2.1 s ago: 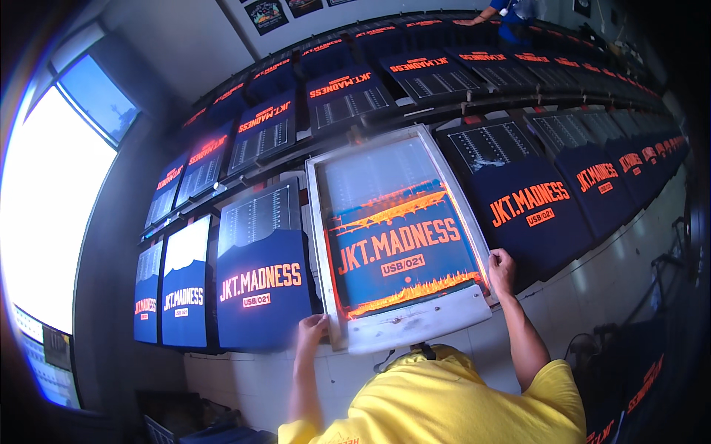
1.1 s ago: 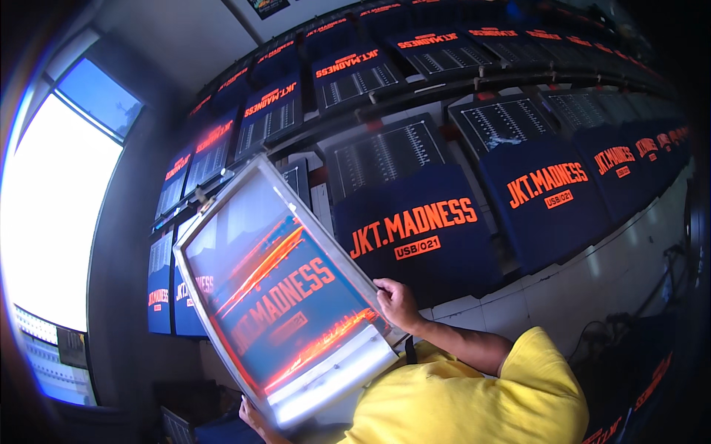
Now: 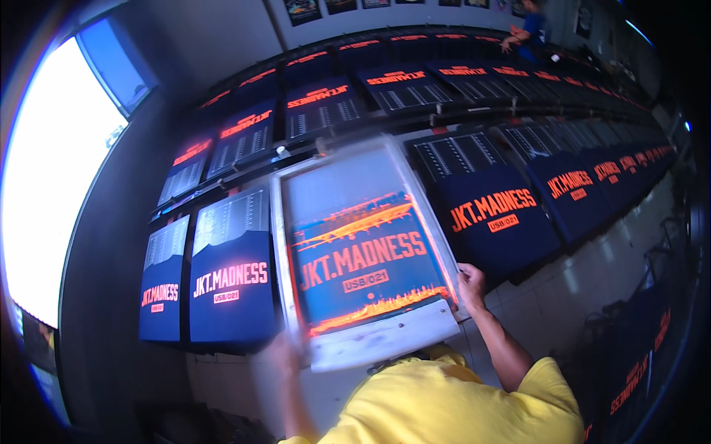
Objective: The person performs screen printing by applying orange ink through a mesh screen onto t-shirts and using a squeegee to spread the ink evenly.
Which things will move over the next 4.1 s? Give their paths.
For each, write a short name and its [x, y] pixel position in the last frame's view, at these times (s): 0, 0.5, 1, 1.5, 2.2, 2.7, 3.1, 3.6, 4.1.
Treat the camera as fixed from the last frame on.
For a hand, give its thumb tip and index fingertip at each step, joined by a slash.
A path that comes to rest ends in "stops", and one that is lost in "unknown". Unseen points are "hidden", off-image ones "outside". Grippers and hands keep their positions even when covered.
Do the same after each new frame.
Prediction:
metal-framed mesh printing screen: [360, 244] [357, 237] [357, 233] [358, 233] [357, 233] [352, 233] [365, 231] [356, 235] [356, 239]
squeegee with aluminium handle: [384, 339] [381, 324] [380, 321] [382, 320] [381, 324] [373, 328] [375, 328] [376, 319] [374, 312]
left hand: [281, 332]/[287, 336] [288, 315]/[296, 325] [289, 312]/[293, 317] [290, 313]/[294, 319] [291, 313]/[290, 317] [284, 313]/[287, 322] [287, 311]/[291, 322] [299, 340]/[309, 351] [356, 334]/[372, 339]
right hand: [457, 273]/[454, 265] [457, 263]/[454, 256] [455, 262]/[453, 255] [456, 263]/[454, 256] [452, 262]/[450, 258] [447, 264]/[445, 258] [447, 265]/[446, 256] [397, 334]/[389, 312] [403, 312]/[393, 304]

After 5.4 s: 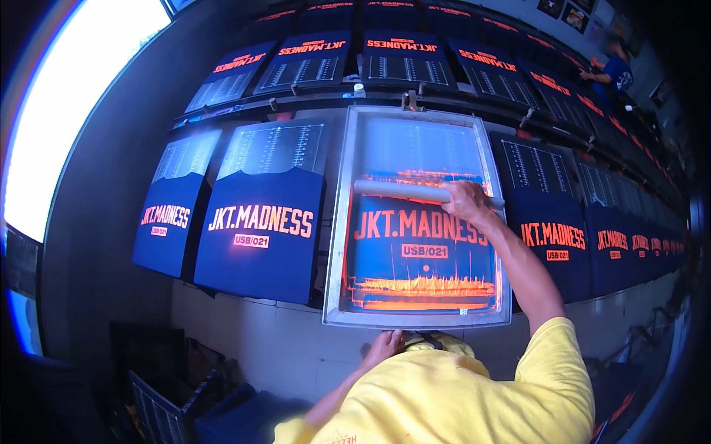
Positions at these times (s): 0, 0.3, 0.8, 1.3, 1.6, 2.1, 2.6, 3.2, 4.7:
squeegee with aluminium handle: [427, 194] [423, 188] [423, 274] [438, 187] [434, 188] [434, 289] [429, 306] [425, 308] [427, 313]
left hand: [399, 327]/[398, 344] [400, 328]/[399, 344] [399, 324]/[398, 340] [396, 326]/[395, 343] [395, 329]/[395, 344] [395, 324]/[395, 340] [399, 325]/[397, 335] [350, 322]/[353, 329] [358, 332]/[367, 307]
right hand: [447, 201]/[444, 189] [440, 196]/[437, 184] [446, 271]/[443, 264] [456, 195]/[455, 186] [452, 196]/[451, 187] [458, 288]/[455, 286] [437, 329]/[445, 306] [496, 284]/[501, 276] [482, 329]/[482, 301]

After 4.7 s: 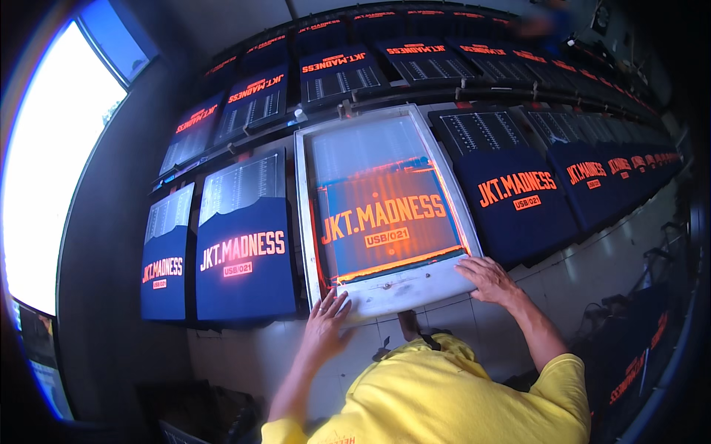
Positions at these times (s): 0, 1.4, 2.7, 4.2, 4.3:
squeegee with aluminium handle: [405, 292] [407, 284] [386, 236] [369, 191] [369, 191]
left hand: [346, 327]/[346, 301] [340, 300]/[347, 288] [321, 257]/[326, 247] [308, 209]/[314, 202] [308, 211]/[313, 204]
right hand: [468, 293]/[457, 267] [472, 272]/[467, 267] [450, 223]/[448, 220] [428, 183]/[426, 181] [428, 184]/[426, 182]

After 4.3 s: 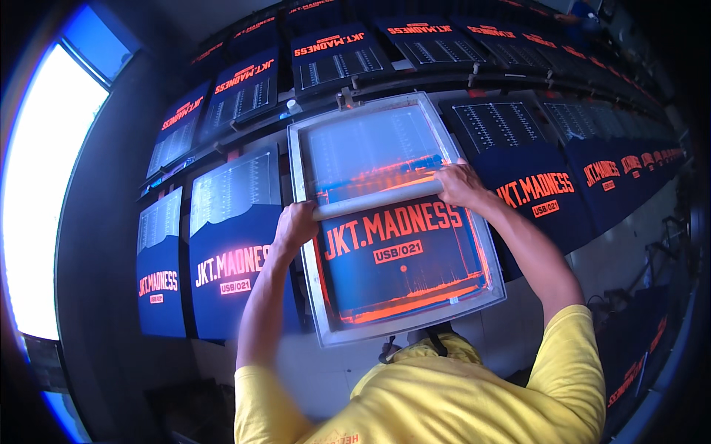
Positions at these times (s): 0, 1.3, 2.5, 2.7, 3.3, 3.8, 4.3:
squeegee with aluminium handle: [379, 196] [387, 203] [407, 290] [408, 307] stops
left hand: [309, 220]/[315, 211] [321, 224]/[326, 216] [336, 312]/[342, 300] [343, 327]/[350, 314] [331, 321]/[315, 304] [314, 304]/[314, 303] [311, 299]/[313, 300]
right hand: [445, 188]/[443, 186] [452, 189]/[449, 187] [482, 271]/[478, 269] [474, 292]/[471, 286] [482, 276]/[488, 261] [493, 243]/[492, 241] [493, 241]/[492, 241]

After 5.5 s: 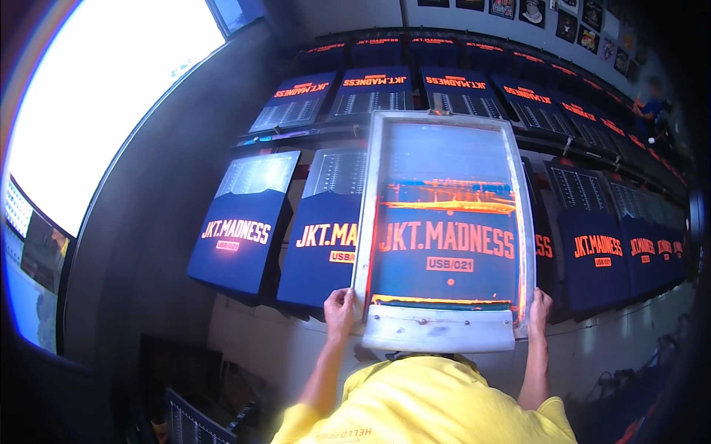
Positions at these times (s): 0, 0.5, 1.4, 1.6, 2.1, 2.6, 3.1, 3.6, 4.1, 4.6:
metal-framed mesh printing screen: [447, 222] [363, 232] [360, 223] [360, 222] [364, 225] [364, 224] [366, 222] [369, 226] [370, 224] [350, 228]
squeegee with aluminium handle: [439, 330] [352, 319] [348, 307] [345, 306] [346, 306] [346, 306] [344, 307] [345, 307] [344, 306] [341, 302]
left hand: [351, 290]/[352, 291] [281, 281]/[284, 284] [280, 270]/[284, 277] [282, 271]/[284, 278] [288, 267]/[287, 278] [288, 267]/[289, 277] [283, 266]/[285, 281] [281, 267]/[282, 277] [283, 265]/[287, 272] [284, 293]/[290, 302]
right hand: [538, 288]/[531, 296] [454, 291]/[448, 301] [445, 281]/[443, 292] [440, 279]/[439, 290] [437, 278]/[435, 288] [435, 278]/[432, 288] [428, 279]/[427, 287] [423, 280]/[422, 289] [431, 279]/[432, 280] [363, 323]/[359, 303]

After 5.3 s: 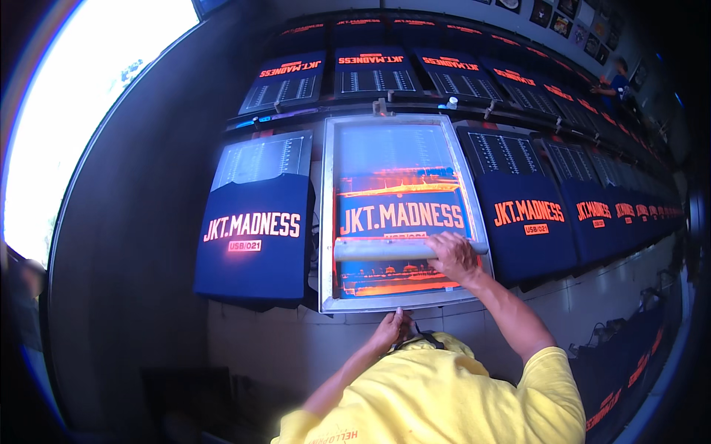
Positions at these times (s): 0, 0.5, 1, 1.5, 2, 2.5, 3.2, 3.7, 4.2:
squeegee with aluminium handle: [409, 249] [408, 184] [401, 186] [408, 182] [405, 213] [415, 278] [418, 297] [415, 298] [414, 301]
left hand: [400, 306]/[411, 318] [400, 312]/[403, 329] [400, 311]/[407, 327] [402, 314]/[403, 332] [400, 312]/[403, 327] [400, 310]/[401, 324] [400, 317]/[400, 329] [370, 329]/[370, 331] [314, 287]/[312, 283]
right hand: [430, 258]/[429, 245] [424, 193]/[421, 180] [415, 189]/[411, 180] [421, 189]/[418, 176] [422, 221]/[422, 212] [435, 282]/[432, 272] [433, 312]/[432, 293] [467, 274]/[473, 262] [485, 259]/[484, 254]

